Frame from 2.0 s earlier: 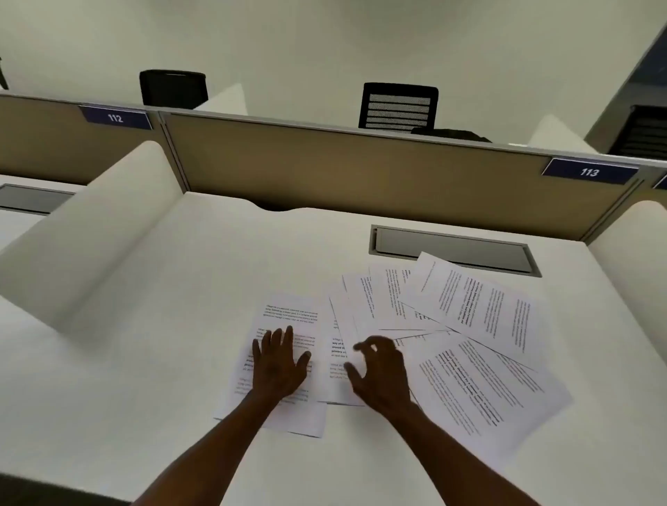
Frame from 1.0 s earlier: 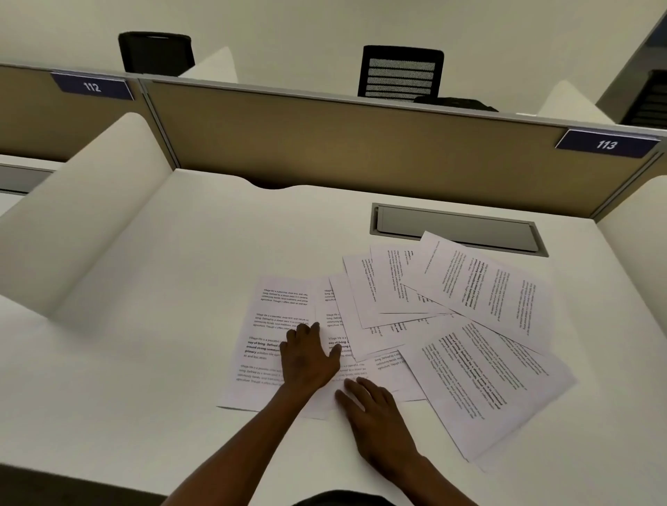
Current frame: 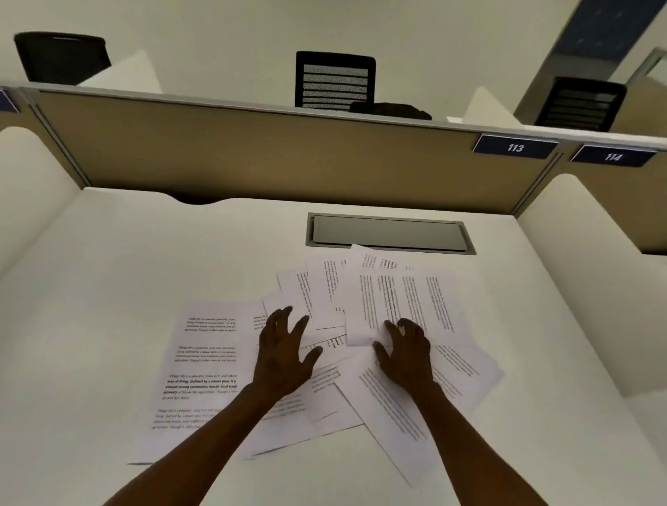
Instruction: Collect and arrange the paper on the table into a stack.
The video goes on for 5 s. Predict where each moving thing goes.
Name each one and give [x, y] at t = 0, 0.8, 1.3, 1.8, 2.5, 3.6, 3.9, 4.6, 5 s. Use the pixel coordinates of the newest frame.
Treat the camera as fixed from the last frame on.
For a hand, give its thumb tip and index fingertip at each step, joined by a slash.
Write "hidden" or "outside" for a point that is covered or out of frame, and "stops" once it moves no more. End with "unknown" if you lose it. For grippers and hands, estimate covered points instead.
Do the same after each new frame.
printed paper sheet: [401, 305] [377, 341] [417, 389] [428, 396] [449, 421] [443, 416] [478, 414] [461, 425] [461, 425]
printed paper sheet: [427, 402] [425, 397] [385, 446] hidden hidden hidden hidden hidden hidden
left hand: [319, 347]/[303, 317] [375, 318]/[367, 273] [387, 366]/[367, 316] [408, 401]/[382, 348] [415, 430]/[408, 372] [419, 416]/[397, 361] [404, 404]/[386, 360] [401, 418]/[410, 379] [410, 405]/[408, 365]
right hand: [377, 343]/[389, 321] [415, 403]/[451, 380] [434, 396]/[468, 378] [437, 417]/[477, 404] [477, 415]/[485, 405] [475, 421]/[481, 405] [508, 433]/[521, 416] [495, 417]/[498, 405] [494, 426]/[515, 404]

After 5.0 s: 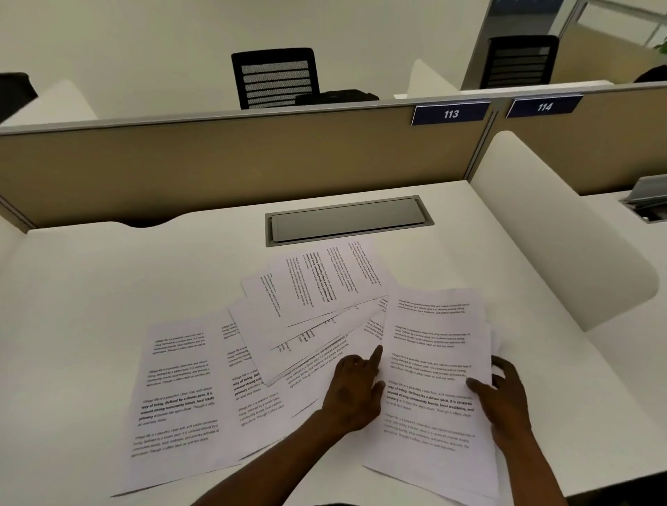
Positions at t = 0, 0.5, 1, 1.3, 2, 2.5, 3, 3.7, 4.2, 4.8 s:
printed paper sheet: [435, 388] [502, 410] [446, 350] [440, 367] [444, 391] [440, 372] [452, 356] stops
printed paper sheet: [318, 278] [318, 278] [318, 278] [318, 278] [318, 278] [318, 278] [319, 278] [317, 278] [335, 296] [433, 312]
left hand: [382, 379]/[376, 342] [386, 386]/[388, 354] [376, 405]/[371, 368] [386, 421]/[383, 373] [405, 419]/[389, 377] [363, 360]/[365, 341] [329, 321]/[326, 299] [324, 314]/[332, 282] [358, 346]/[356, 329] [398, 318]/[381, 295]
right hand: [465, 382]/[482, 358] [550, 395]/[561, 366] [487, 346]/[495, 324] [478, 364]/[490, 345] [465, 370]/[485, 359] [475, 355]/[486, 322] [483, 348]/[501, 311] [364, 323]/[371, 318] [352, 324]/[356, 306] [465, 324]/[491, 299]

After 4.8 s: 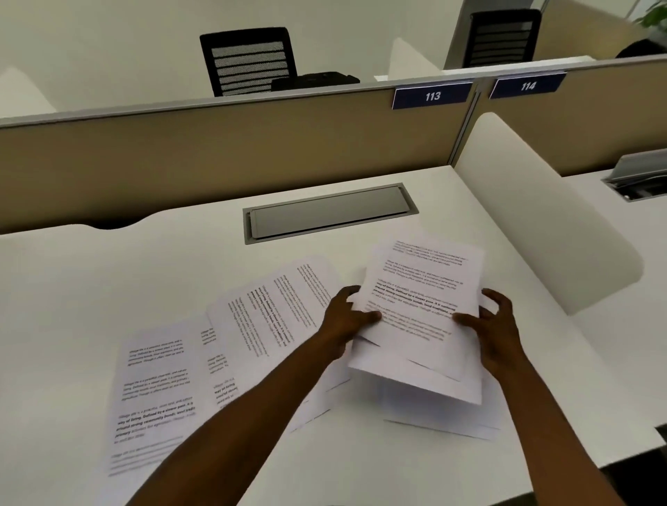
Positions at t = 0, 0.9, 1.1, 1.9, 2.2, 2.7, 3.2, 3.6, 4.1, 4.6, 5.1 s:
printed paper sheet (top of the stack): [279, 310] [288, 313] [282, 317] [276, 320] [268, 362] [240, 387] [218, 405] [135, 451] [151, 445] [144, 455] [140, 462]
printed paper sheet: [419, 308] [443, 323] stops
left hand: [383, 316]/[365, 292] [273, 305]/[254, 282] [275, 309]/[256, 285] [269, 306]/[245, 290] [222, 333]/[214, 328] [253, 352]/[226, 345] [246, 353]/[221, 347] [204, 375]/[184, 369] [220, 374]/[185, 367] [232, 380]/[187, 366] [230, 382]/[187, 368]
right hand: [451, 319]/[477, 291] [337, 344]/[352, 334] [326, 319]/[351, 319] [327, 316]/[359, 281] [350, 312]/[357, 284] [302, 333]/[333, 299] [298, 328]/[324, 306] [306, 335]/[300, 313] [279, 349]/[285, 331] [264, 347]/[285, 320] [277, 354]/[272, 335]

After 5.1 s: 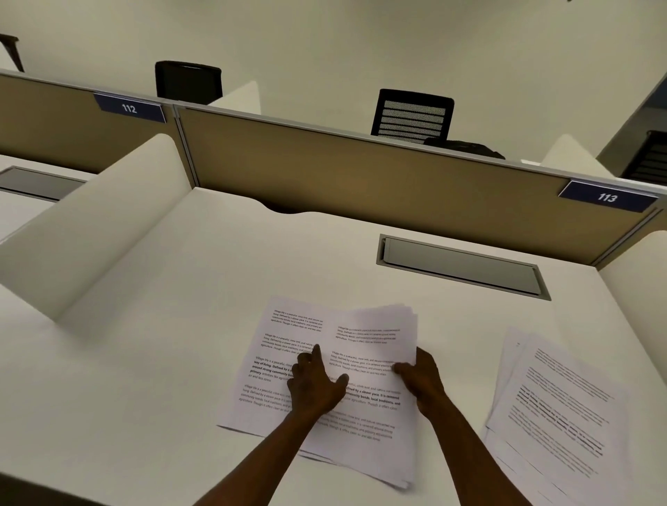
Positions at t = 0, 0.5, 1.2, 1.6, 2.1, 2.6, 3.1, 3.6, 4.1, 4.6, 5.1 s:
printed paper sheet (top of the stack): [365, 391] [415, 378] [320, 384] [317, 382] [346, 389] [480, 408] [558, 425] [562, 436] [561, 443] [549, 444] [507, 424]
printed paper sheet: [276, 367] [276, 367] [276, 347] hidden hidden hidden hidden hidden hidden hidden hidden
left hand: [347, 374]/[313, 344] [337, 365]/[315, 342] [280, 371]/[253, 355] [293, 366]/[261, 351] [323, 368]/[304, 354] [445, 381]/[443, 358] [526, 394]/[509, 381] [545, 410]/[513, 385] [553, 419]/[526, 389] [547, 406]/[524, 380] [490, 396]/[490, 383]
right hand: [394, 369]/[393, 350] [449, 369]/[457, 350] [352, 364]/[358, 344] [339, 355]/[354, 338] [381, 367]/[385, 345] [521, 397]/[530, 386] [608, 432]/[611, 428] [591, 441]/[623, 440] [582, 446]/[618, 439] [573, 447]/[611, 441] [538, 427]/[571, 418]

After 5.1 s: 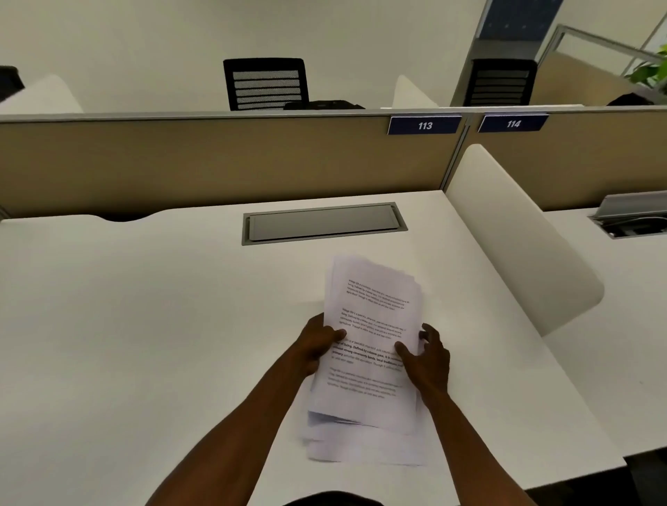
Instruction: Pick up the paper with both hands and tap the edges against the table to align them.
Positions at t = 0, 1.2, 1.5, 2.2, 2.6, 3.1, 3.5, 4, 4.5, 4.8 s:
printed paper sheet (top of the stack): [369, 353] [225, 298] [223, 314] [216, 311] [215, 299] [176, 334] [180, 350] [179, 326] [190, 343] [198, 358]
left hand: [345, 334]/[348, 323] [191, 319]/[182, 296] [187, 319]/[175, 288] [182, 333]/[167, 307] [123, 299]/[61, 271] [123, 327]/[125, 292] [115, 347]/[117, 327] [90, 348]/[83, 317] [103, 355]/[105, 338] [122, 362]/[122, 349]
right hand: [395, 344]/[422, 326] [267, 305]/[272, 290] [264, 306]/[265, 290] [248, 322]/[260, 301] [253, 312]/[258, 297] [228, 306]/[223, 302] [251, 334]/[260, 303] [252, 317]/[257, 302] [253, 329]/[258, 315] [253, 339]/[254, 327]

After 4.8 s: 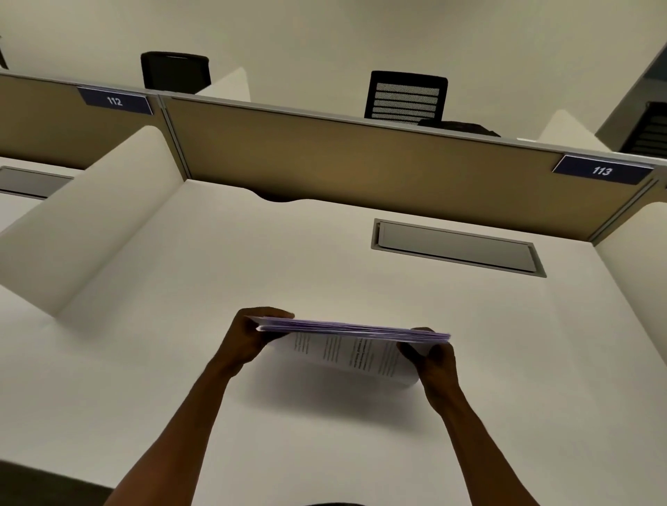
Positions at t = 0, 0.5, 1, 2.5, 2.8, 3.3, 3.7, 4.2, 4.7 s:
printed paper sheet (top of the stack): [349, 347] [349, 345] [351, 351] [351, 330] [353, 328] [355, 322] [347, 292] [343, 316] [336, 310]
left hand: [289, 329]/[290, 317] [298, 321]/[293, 311] [296, 341]/[291, 321] [301, 333]/[295, 321] [298, 330]/[293, 313] [310, 298]/[281, 243] [309, 283]/[312, 280] [311, 295]/[318, 303] [300, 298]/[301, 289]
right hand: [398, 345]/[403, 335] [399, 339]/[408, 328] [398, 347]/[407, 332] [396, 349]/[406, 332] [398, 349]/[406, 335] [402, 321]/[399, 307] [410, 276]/[407, 268] [394, 276]/[395, 258] [371, 308]/[374, 293]

